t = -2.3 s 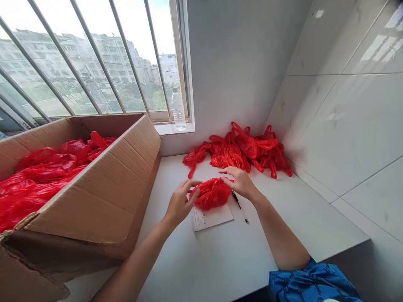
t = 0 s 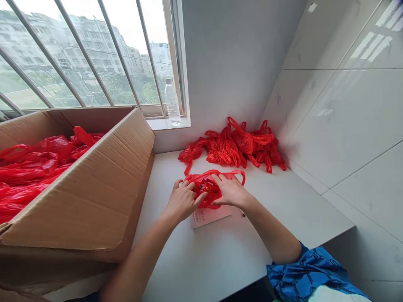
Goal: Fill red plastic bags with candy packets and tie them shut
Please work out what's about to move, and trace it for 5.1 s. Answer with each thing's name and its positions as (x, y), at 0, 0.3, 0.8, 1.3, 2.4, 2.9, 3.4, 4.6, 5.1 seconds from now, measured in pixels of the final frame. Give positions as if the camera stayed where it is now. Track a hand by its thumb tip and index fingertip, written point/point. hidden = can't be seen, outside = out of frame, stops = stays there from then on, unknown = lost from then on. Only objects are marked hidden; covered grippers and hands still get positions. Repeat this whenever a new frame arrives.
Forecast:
red plastic bag: (208, 190) (205, 193) (204, 189) (205, 195) (208, 194) (209, 197) (211, 198) (207, 197) (207, 198)
left hand: (205, 193)/(196, 205) (197, 202)/(193, 201) (197, 190)/(188, 203) (196, 204)/(194, 205) (192, 194)/(194, 188) (202, 205)/(205, 196) (204, 206)/(207, 198) (202, 202)/(202, 201) (202, 204)/(200, 204)
right hand: (213, 203)/(212, 178) (209, 186)/(214, 186) (218, 182)/(216, 180) (206, 187)/(207, 182) (225, 186)/(221, 187) (218, 180)/(220, 188) (223, 193)/(222, 194) unknown

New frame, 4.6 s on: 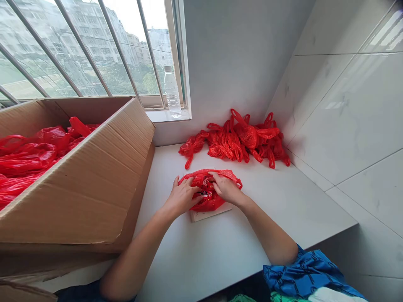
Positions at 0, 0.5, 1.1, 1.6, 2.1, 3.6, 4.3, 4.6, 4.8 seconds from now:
red plastic bag: (207, 191) (206, 192) (208, 191) (210, 191) (210, 191) (201, 196) stops
left hand: (201, 196)/(202, 195) (201, 198)/(200, 198) (202, 197)/(198, 195) (202, 211)/(198, 201) (194, 181)/(192, 183) (195, 163)/(199, 160) (193, 166)/(196, 162) (173, 168)/(170, 164) (169, 178)/(165, 173)

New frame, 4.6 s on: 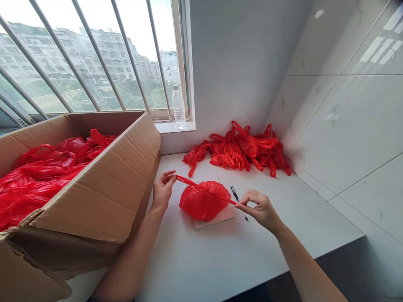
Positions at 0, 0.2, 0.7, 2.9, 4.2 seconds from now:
left hand: (179, 174)/(177, 171) (175, 184)/(172, 179) (206, 198)/(203, 185) unknown
right hand: (236, 205)/(240, 210) (242, 203)/(239, 193) (203, 211)/(204, 180) (207, 205)/(208, 211) (208, 209)/(207, 211)

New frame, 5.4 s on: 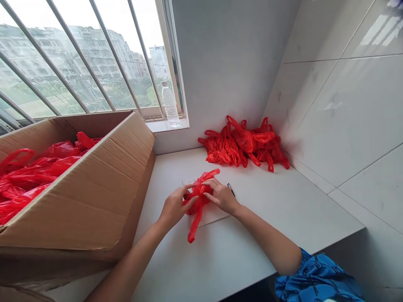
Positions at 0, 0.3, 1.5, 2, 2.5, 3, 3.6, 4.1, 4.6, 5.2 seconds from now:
red plastic bag: (198, 198) (198, 193) (196, 193) (193, 197) (198, 198) (200, 198) (201, 191) stops
red candy packet with white logo: hidden hidden hidden hidden hidden (202, 196) (206, 193) (200, 193) (198, 188) (202, 191)
left hand: (196, 197)/(196, 188) (183, 192)/(182, 196) (186, 191)/(196, 187) (163, 191)/(174, 184) (185, 198)/(188, 196) (188, 199)/(192, 192) (203, 201)/(202, 192) (208, 199)/(204, 185) (204, 192)/(203, 183) (196, 189)/(197, 190)
right hand: (204, 194)/(201, 186) (214, 184)/(211, 184) (207, 196)/(207, 199) (215, 196)/(209, 197) (211, 195)/(206, 193) (212, 191)/(211, 184) (219, 192)/(212, 183) (205, 188)/(209, 195) (205, 192)/(204, 189) (209, 189)/(208, 189)

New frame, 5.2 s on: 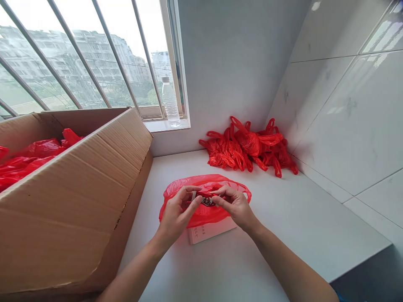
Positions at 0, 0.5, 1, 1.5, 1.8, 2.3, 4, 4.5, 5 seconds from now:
red candy packet with white logo: (207, 200) (209, 201) (213, 197) (210, 195) (210, 193) (216, 190) hidden hidden hidden
left hand: (200, 197)/(201, 197) (201, 193)/(199, 201) (205, 197)/(201, 203) (201, 194)/(200, 198) (200, 194)/(200, 195) (190, 196)/(192, 197) (203, 200)/(204, 192) (202, 198)/(203, 191) (201, 197)/(203, 189)
right hand: (215, 197)/(213, 197) (220, 190)/(219, 198) (220, 190)/(222, 200) (225, 185)/(213, 190) (216, 196)/(213, 189) (220, 192)/(219, 183) (208, 207)/(205, 211) (212, 203)/(208, 212) (210, 205)/(205, 213)

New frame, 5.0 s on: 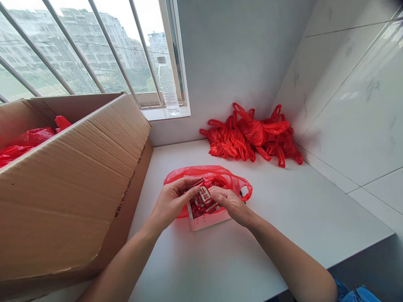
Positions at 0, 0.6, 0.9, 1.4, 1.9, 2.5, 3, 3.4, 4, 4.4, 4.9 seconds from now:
red plastic bag: (207, 186) (202, 190) (202, 190) (202, 191) (202, 196) (202, 196) (201, 194) (200, 194) (189, 176) (193, 200) (196, 197)
red candy packet with white label: (203, 197) (212, 190) (210, 191) (208, 197) (205, 199) (203, 199) hidden hidden hidden hidden hidden
dark red candy packet with heart: hidden hidden hidden hidden (196, 182) (199, 184) (199, 195) hidden hidden hidden hidden
left hand: (200, 187)/(203, 179) (185, 197)/(185, 191) (181, 198)/(184, 196) (182, 198)/(185, 198) (190, 180)/(186, 186) (192, 181)/(191, 185) (178, 194)/(173, 194) (165, 205)/(173, 195) (147, 140)/(148, 144) (188, 159)/(206, 160) (193, 167)/(193, 157)
right hand: (209, 195)/(205, 203) (211, 193)/(210, 191) (210, 192)/(209, 190) (211, 194)/(210, 190) (213, 189)/(210, 184) (224, 182)/(217, 179) (238, 185)/(246, 189) (241, 176)/(244, 179) (216, 141)/(221, 119) (183, 174)/(185, 147) (203, 150)/(189, 153)

